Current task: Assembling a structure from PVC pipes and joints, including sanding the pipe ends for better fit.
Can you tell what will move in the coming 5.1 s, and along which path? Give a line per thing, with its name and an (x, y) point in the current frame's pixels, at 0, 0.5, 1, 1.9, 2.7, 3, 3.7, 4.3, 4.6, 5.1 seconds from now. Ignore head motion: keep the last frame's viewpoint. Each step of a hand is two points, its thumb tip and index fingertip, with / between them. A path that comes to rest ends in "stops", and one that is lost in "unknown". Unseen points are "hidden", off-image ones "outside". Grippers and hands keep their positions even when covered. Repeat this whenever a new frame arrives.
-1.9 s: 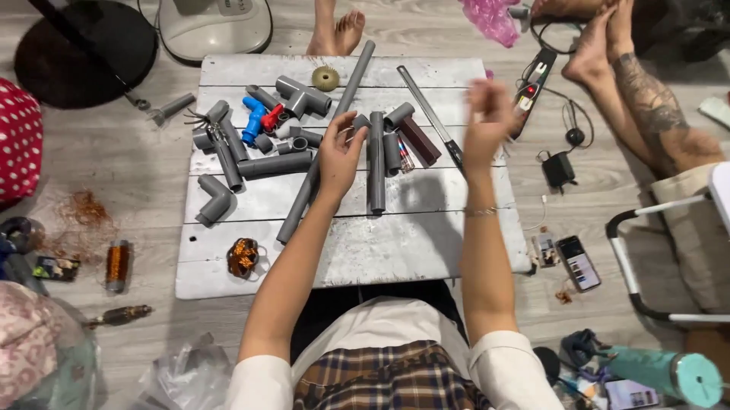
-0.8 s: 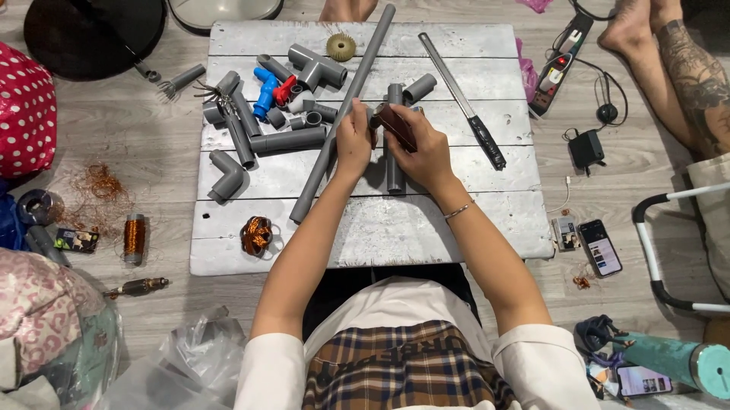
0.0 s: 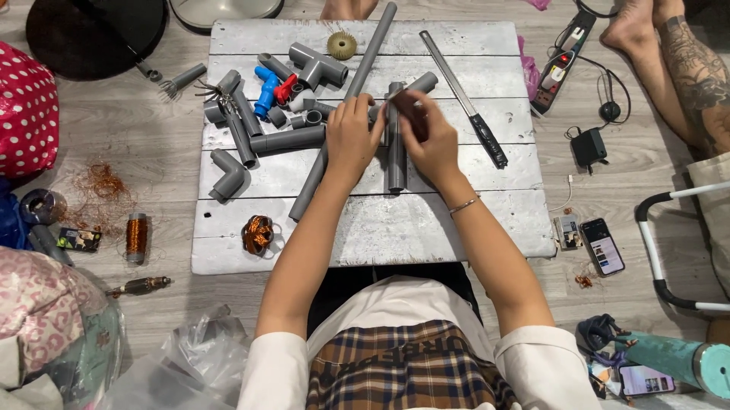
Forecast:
brown sandpaper: (409, 114) (387, 130) (428, 103) (404, 123) (404, 122) (398, 124) (413, 120) (402, 126) stops
short gray pipe with metal prongs: (225, 85) (225, 85) (225, 85) (340, 88) (367, 97) (362, 98) (366, 103) (369, 96) (378, 90) (375, 93)
left hand: (383, 108)/(371, 105) (363, 97)/(378, 95) (262, 97)/(237, 67) (329, 81)/(326, 64) (360, 119)/(366, 77) (367, 112)/(369, 90) (373, 116)/(378, 91) (372, 109)/(374, 85) (367, 110)/(379, 75) (371, 105)/(375, 79)
right hand: (397, 117)/(409, 91) (379, 140)/(382, 111) (419, 112)/(428, 82) (402, 134)/(407, 105) (399, 131)/(407, 102) (393, 134)/(399, 107) (404, 133)/(415, 107) (393, 135)/(412, 109) stops

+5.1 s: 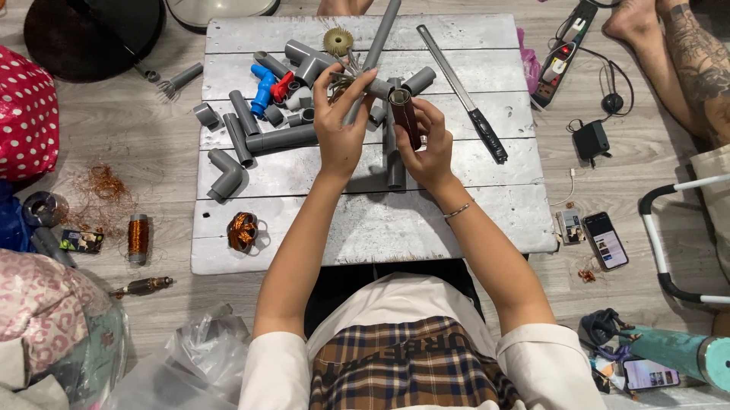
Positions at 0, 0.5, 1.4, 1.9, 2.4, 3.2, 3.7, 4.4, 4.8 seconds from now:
short gray pipe with metal prongs: (374, 87) (375, 87) (373, 86) (380, 91) (381, 87) (376, 94) (362, 91) (345, 87) (365, 97)
left hand: (371, 99)/(374, 72) (369, 99)/(374, 73) (364, 97)/(369, 70) (369, 100)/(379, 77) (368, 91)/(379, 69) (372, 99)/(382, 77) (377, 108)/(383, 81) (337, 84)/(342, 74) (360, 90)/(362, 84)

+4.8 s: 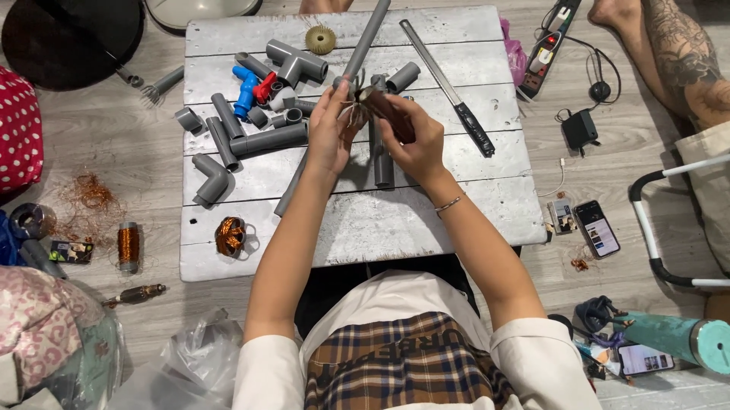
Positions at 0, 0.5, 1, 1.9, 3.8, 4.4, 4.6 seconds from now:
brown sandpaper: (388, 114) (377, 121) (379, 119) (377, 119) (426, 409) (399, 67) (431, 68)
short gray pipe with metal prongs: (349, 93) (337, 87) (297, 77) (305, 66) stops
short gray pipe piece: hidden hidden (303, 107) (305, 111) hidden (374, 95) (357, 96)
left hand: (344, 87)/(346, 80) (327, 79)/(328, 70) (306, 83)/(290, 55) (315, 115)/(274, 74) (343, 91)/(326, 66) (364, 109)/(368, 80) (359, 101)/(357, 81)
right hand: (378, 118)/(387, 96) (373, 130)/(377, 103) (374, 129)/(377, 103) (372, 128)/(376, 100) outside/(498, 374) (406, 84)/(406, 61) (430, 78)/(436, 54)

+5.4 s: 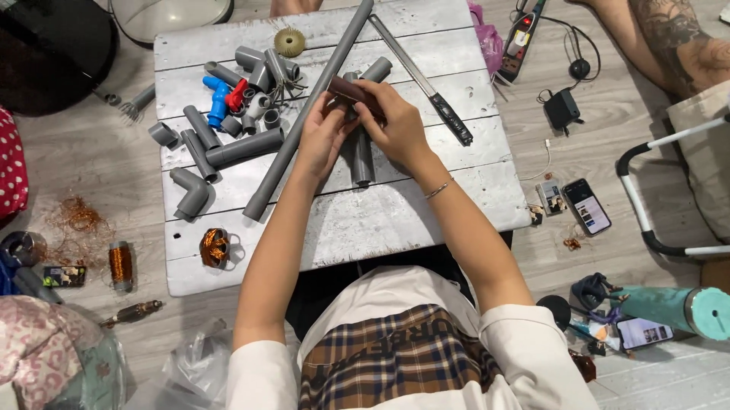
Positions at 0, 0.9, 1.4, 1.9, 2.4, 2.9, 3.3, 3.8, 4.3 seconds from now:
brown sandpaper: (355, 95) (348, 100) (339, 96) (353, 96) (371, 89) (362, 94) (358, 110) (346, 119) (364, 107)
short gray pipe piece: (338, 108) hidden hidden hidden (329, 100) (326, 92) (326, 107) (315, 118) (332, 103)
left hand: (345, 107)/(340, 83) (333, 96)/(338, 87) (322, 92)/(330, 88) (343, 98)/(345, 86) (322, 96)/(323, 75) (312, 90)/(315, 75) (313, 88)/(327, 102) (293, 88)/(312, 107) (339, 101)/(334, 90)
right hand: (358, 103)/(358, 80) (354, 110)/(355, 84) (356, 109)/(355, 87) (354, 111)/(359, 89) (371, 103)/(378, 88) (372, 113)/(360, 78) (366, 123)/(351, 91) (357, 131)/(337, 107) (369, 122)/(358, 92)

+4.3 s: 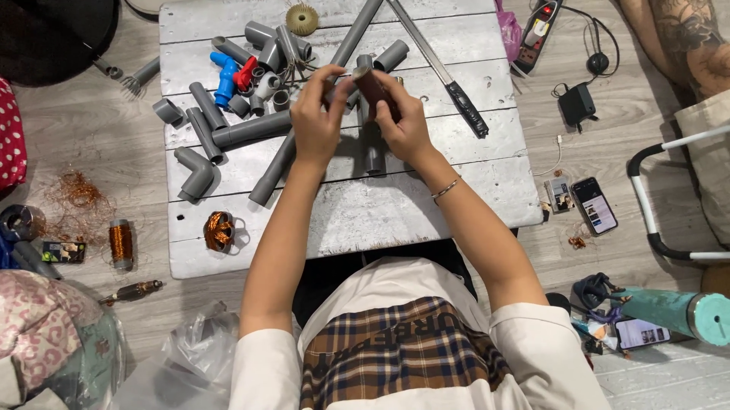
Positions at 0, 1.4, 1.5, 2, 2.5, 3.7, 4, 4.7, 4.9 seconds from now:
brown sandpaper: (374, 91) (389, 72) (392, 75) (417, 56) (406, 56) (415, 76) (415, 74) (416, 62) (416, 55)
short gray pipe piece: (340, 87) (358, 81) (353, 75) (353, 75) (349, 75) (345, 74) (345, 74) hidden hidden
medium gray pipe: (370, 118) (370, 118) (370, 118) (370, 118) (370, 118) (370, 118) (365, 90) (344, 55) (342, 55)
left hand: (348, 84)/(342, 72) (352, 86)/(356, 69) (349, 84)/(350, 66) (351, 84)/(351, 63) (349, 87)/(348, 65) (378, 112)/(360, 84) (368, 128)/(361, 72) (344, 76)/(347, 58) (341, 75)/(344, 56)
right hand: (379, 107)/(368, 75) (389, 85)/(392, 54) (395, 89)/(397, 58) (417, 74)/(423, 42) (403, 70)/(408, 37) (415, 88)/(424, 69) (416, 86)/(425, 67) (414, 74)/(424, 44) (413, 70)/(430, 37)

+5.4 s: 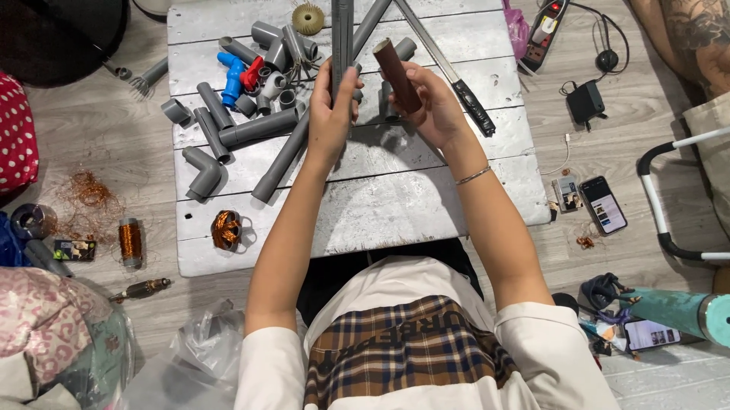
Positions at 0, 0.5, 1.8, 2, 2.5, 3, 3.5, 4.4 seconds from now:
brown sandpaper: (397, 76) (413, 68) (417, 69) (421, 69) (415, 70) (414, 71) (409, 74) (400, 82)
medium gray pipe: (342, 51) (365, 62) (375, 59) stops
left hand: (352, 75)/(348, 54) (355, 80)/(362, 61) (357, 83)/(368, 67) (358, 83)/(368, 67) (357, 83)/(368, 68) (359, 83)/(368, 67) (364, 87)/(368, 66) (365, 86)/(370, 66)
right hand: (411, 74)/(389, 61) (419, 68)/(410, 50) (417, 70)/(420, 58) (420, 68)/(421, 51) (417, 68)/(416, 49) (416, 70)/(414, 49) (408, 73)/(408, 57) (391, 84)/(403, 55)

